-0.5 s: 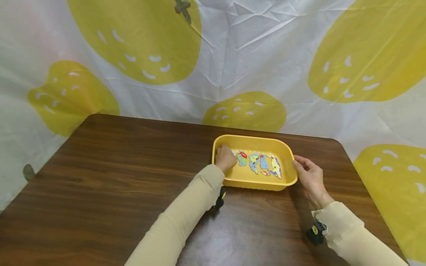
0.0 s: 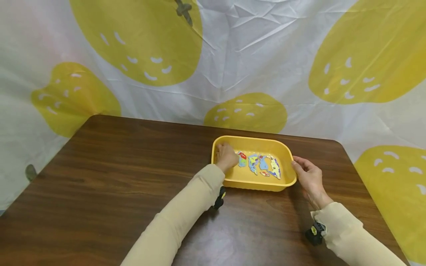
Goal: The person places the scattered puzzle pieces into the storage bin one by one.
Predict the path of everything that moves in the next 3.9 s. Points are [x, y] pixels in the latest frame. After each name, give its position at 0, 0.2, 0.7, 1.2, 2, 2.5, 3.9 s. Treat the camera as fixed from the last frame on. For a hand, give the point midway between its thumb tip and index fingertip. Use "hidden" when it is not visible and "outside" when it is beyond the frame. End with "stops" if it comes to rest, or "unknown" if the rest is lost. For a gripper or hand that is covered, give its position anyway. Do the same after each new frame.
red and purple puzzle piece: hidden hidden [179, 206] [181, 206] [180, 206] [180, 205] [190, 187]
left hand: [233, 151] [237, 142] [204, 148] [184, 193] [184, 204] [185, 202] [190, 184]

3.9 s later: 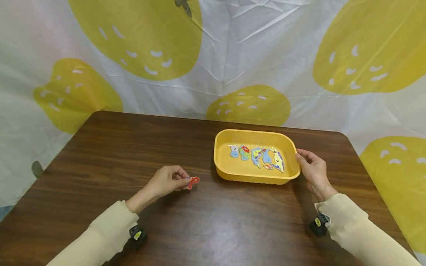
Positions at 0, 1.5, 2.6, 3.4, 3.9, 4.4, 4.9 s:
red and purple puzzle piece: [192, 182] [242, 149] [242, 160] [240, 163] stops
left hand: [193, 179] [239, 146] [240, 160] [238, 162] [238, 161] [239, 161] [236, 165]

